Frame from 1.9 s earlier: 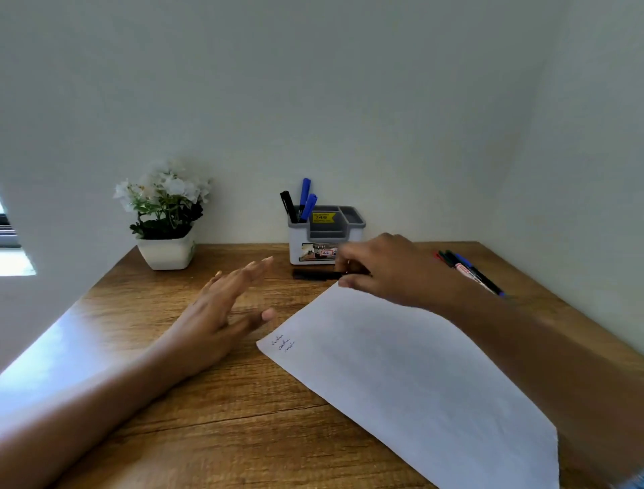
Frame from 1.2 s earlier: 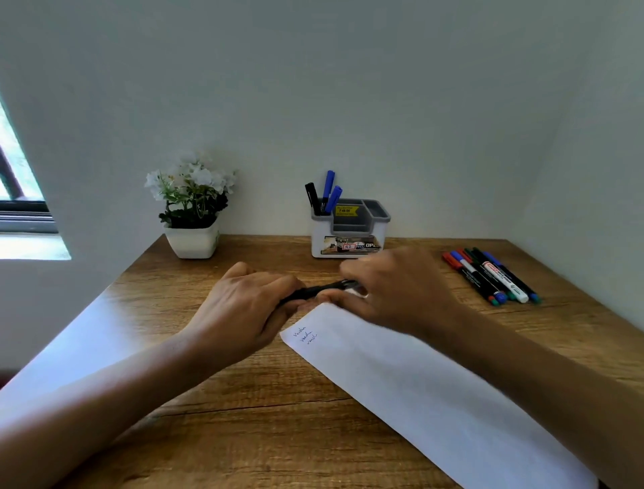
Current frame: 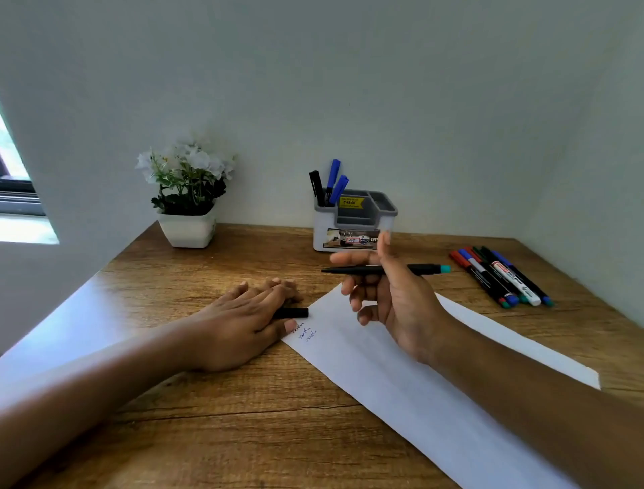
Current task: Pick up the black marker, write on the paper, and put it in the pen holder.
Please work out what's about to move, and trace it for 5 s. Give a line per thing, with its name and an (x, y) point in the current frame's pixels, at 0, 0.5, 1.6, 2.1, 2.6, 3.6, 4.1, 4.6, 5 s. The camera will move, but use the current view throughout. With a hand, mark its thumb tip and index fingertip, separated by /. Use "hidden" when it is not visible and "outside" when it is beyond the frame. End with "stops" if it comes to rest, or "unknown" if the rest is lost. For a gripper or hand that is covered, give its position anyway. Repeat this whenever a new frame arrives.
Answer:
thin black marker: (387, 269) (364, 277) (356, 281) (359, 279) (359, 279) (371, 247) (364, 246) (348, 263) (436, 168)
black marker cap: (293, 313) (290, 313) (287, 311) (287, 311) (287, 311) (290, 285) (295, 278) (300, 281) (408, 208)
left hand: (298, 320)/(305, 284) (294, 316)/(298, 284) (293, 312)/(295, 292) (294, 311)/(297, 287) (291, 312)/(294, 299) (292, 278)/(295, 288) (294, 273)/(301, 281) (301, 283)/(304, 280) (296, 293)/(294, 265)
right hand: (379, 237)/(329, 264) (327, 294)/(323, 294) (320, 300)/(319, 299) (322, 298)/(324, 298) (322, 296)/(323, 296) (329, 261)/(325, 255) (329, 253)/(326, 252) (310, 267)/(312, 272) (421, 162)/(411, 180)

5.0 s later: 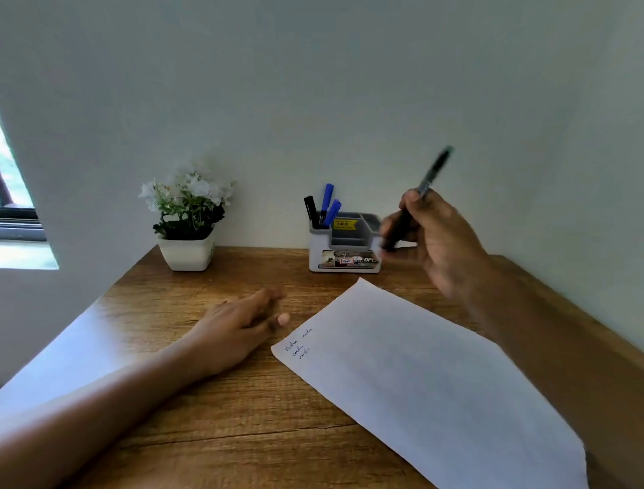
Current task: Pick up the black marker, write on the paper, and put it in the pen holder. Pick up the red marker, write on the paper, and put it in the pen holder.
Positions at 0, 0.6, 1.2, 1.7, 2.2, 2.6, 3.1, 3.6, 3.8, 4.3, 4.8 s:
thin black marker: (418, 199) (338, 179) (314, 208) stops
thin red marker: (462, 293) (462, 293) (462, 293) (462, 293) (472, 295) (423, 278) (342, 306) (355, 308) (359, 302) (389, 271) (362, 308)
black marker cap: (394, 235) (342, 211) (311, 197) stops
red marker cap: (448, 276) (448, 276) (448, 276) (448, 276) (448, 275) (389, 253) (314, 307) (316, 309) (307, 306) (296, 324) (294, 329)
left hand: (293, 314)/(291, 286) (296, 332)/(290, 288) (297, 332)/(290, 288) (299, 332)/(290, 291) (302, 332)/(292, 291) (297, 326)/(293, 284) (318, 309)/(320, 318) (318, 317)/(314, 331) (314, 309)/(309, 323) (298, 328)/(310, 305) (299, 332)/(314, 304)
right hand: (407, 190)/(397, 206) (350, 166)/(341, 164) (336, 186)/(324, 184) (458, 263)/(455, 263) (451, 283)/(468, 273) (397, 267)/(402, 263) (332, 307)/(337, 297) (323, 314)/(356, 314) (332, 316)/(345, 293) (354, 274)/(345, 269) (331, 323)/(329, 323)

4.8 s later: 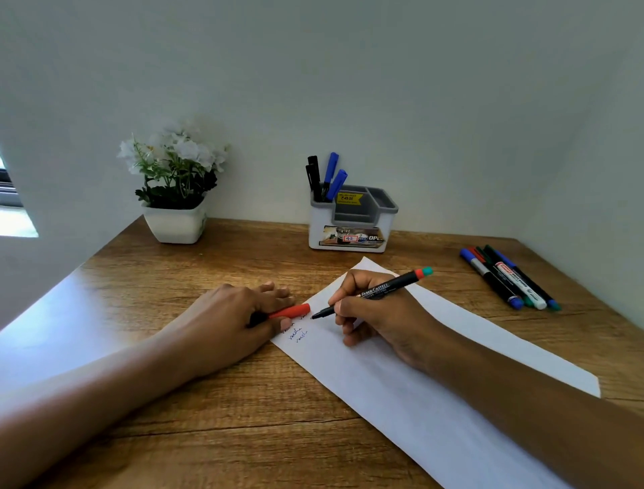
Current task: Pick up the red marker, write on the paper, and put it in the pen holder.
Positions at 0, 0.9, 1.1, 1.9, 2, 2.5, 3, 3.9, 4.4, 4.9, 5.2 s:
thin red marker: (374, 292) (365, 293) (365, 293) (370, 293) (370, 294) (389, 284) (395, 248) (348, 275) (452, 173) (377, 141) (385, 145)
red marker cap: (291, 312) (291, 312) (291, 312) (290, 313) (290, 313) (292, 313) (290, 284) (296, 297) (400, 223) hidden hidden
left hand: (297, 315)/(314, 285) (297, 316)/(314, 287) (295, 316)/(312, 286) (294, 317)/(311, 287) (293, 316)/(310, 288) (294, 318)/(309, 289) (298, 287)/(303, 288) (295, 300)/(305, 304) (290, 296)/(288, 261) (292, 312)/(289, 266) (292, 311)/(291, 265)
right hand: (331, 305)/(330, 306) (331, 305)/(329, 309) (331, 304)/(330, 308) (333, 301)/(334, 306) (332, 301)/(333, 305) (343, 282)/(345, 286) (353, 255)/(345, 248) (315, 279)/(323, 277) (409, 180)/(399, 193) (395, 144)/(383, 147) (400, 143)/(396, 143)

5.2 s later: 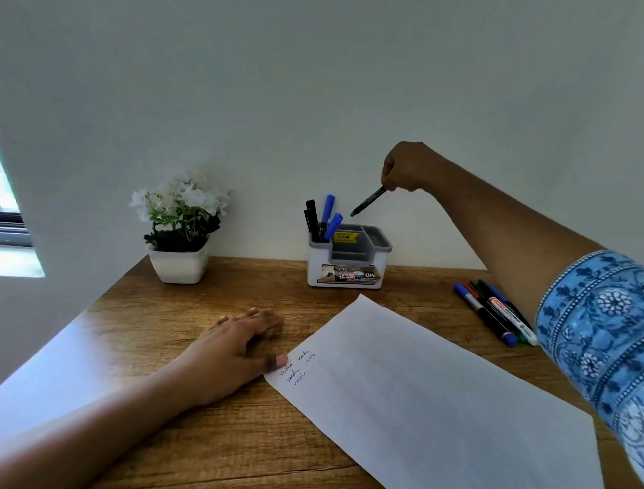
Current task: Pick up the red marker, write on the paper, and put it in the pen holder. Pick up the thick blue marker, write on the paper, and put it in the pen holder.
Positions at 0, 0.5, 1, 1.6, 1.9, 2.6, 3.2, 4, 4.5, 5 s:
thin red marker: (376, 195) (334, 209) (316, 210) stops
thick blue marker: (485, 314) (485, 314) (485, 314) (485, 314) (480, 314) (348, 320) (351, 295) (386, 297) (368, 329) (363, 334)
blue marker cap: (461, 290) (461, 290) (461, 290) (461, 290) (454, 291) (294, 327) (296, 312) (275, 327) (281, 350) (281, 351)
left hand: (291, 352)/(290, 305) (292, 351)/(291, 302) (292, 351)/(290, 304) (293, 354)/(289, 309) (292, 356)/(288, 308) (305, 329)/(310, 328) (302, 320)/(301, 326) (287, 331)/(286, 329) (291, 358)/(291, 343) (293, 359)/(291, 345)
right hand: (391, 187)/(388, 187) (342, 197)/(335, 193) (333, 207)/(318, 192) (484, 295)/(482, 292) (464, 311)/(487, 306) (336, 324)/(338, 310) (328, 290)/(319, 292) (358, 291)/(345, 301) (335, 340)/(341, 345) (333, 346)/(334, 350)

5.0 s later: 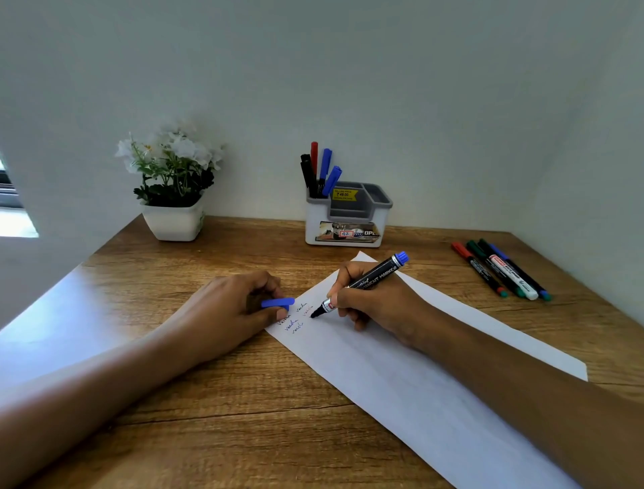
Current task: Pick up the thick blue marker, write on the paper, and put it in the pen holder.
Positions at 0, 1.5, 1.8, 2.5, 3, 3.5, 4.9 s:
thick blue marker: (361, 284) (365, 279) (367, 278) (367, 253) (339, 263) (344, 250) (363, 247)
blue marker cap: (279, 302) (278, 304) (279, 303) (279, 278) (284, 279) (287, 272) (302, 264)
left hand: (291, 310)/(288, 297) (290, 310)/(288, 294) (291, 310)/(288, 297) (289, 285)/(288, 280) (290, 290)/(297, 275) (295, 284)/(298, 271) (293, 257)/(311, 283)
right hand: (331, 298)/(332, 301) (335, 286)/(342, 293) (335, 285)/(341, 292) (331, 259)/(332, 252) (314, 265)/(313, 264) (313, 254)/(309, 255) (338, 249)/(329, 248)

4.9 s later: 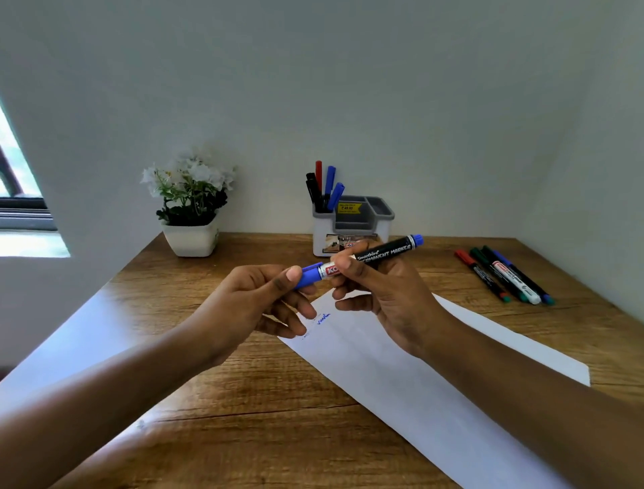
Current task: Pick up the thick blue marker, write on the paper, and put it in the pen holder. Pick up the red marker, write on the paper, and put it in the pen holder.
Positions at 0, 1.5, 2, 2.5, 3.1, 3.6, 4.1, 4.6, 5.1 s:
thick blue marker: (361, 258) (339, 283) (328, 278) (414, 165) (380, 180) (379, 189) stops
thin red marker: (482, 275) (482, 275) (482, 275) (482, 275) (482, 275) (482, 275) (482, 275) (491, 278) (468, 251)
blue marker cap: (308, 275) (291, 282) (291, 267) (434, 130) (385, 158) (382, 174) stops
left hand: (299, 269)/(316, 292) (294, 264)/(288, 300) (290, 253)/(288, 281) (297, 297)/(291, 274) (301, 305)/(296, 275) stops
right hand: (339, 261)/(331, 260) (337, 289)/(340, 280) (322, 277)/(322, 302) (398, 183)/(399, 171) (367, 189)/(382, 182) (368, 197)/(383, 193) (454, 232)/(468, 230) (481, 255)/(488, 257) (472, 250)/(478, 249)

